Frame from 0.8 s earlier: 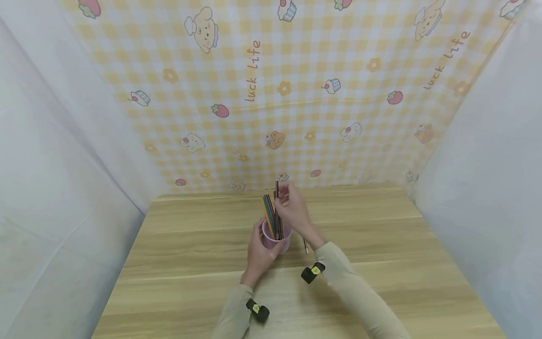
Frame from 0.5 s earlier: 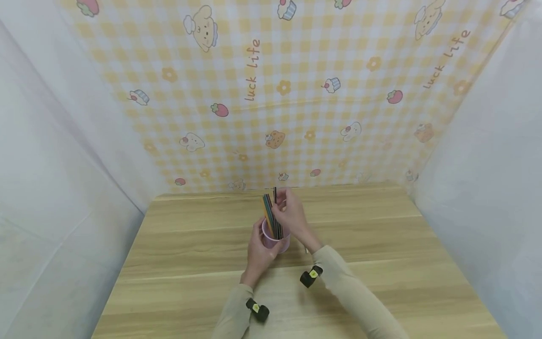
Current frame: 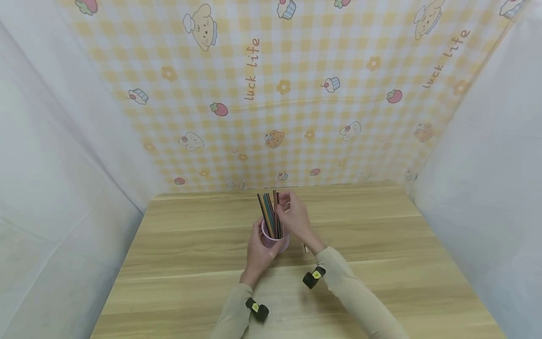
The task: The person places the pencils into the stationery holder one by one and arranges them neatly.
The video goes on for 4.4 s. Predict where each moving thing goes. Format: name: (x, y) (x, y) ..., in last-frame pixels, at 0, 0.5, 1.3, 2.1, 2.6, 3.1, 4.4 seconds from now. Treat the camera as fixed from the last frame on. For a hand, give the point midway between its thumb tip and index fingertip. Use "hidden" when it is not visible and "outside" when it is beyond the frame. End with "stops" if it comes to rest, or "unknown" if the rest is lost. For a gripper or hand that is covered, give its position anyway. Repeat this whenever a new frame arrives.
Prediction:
dark pencil: (302, 231) (302, 231) (302, 231) (301, 229) (304, 228) (305, 223) (287, 195)
right hand: (276, 203) (291, 198) (298, 202) (298, 219) (298, 219) (297, 213) (285, 188)

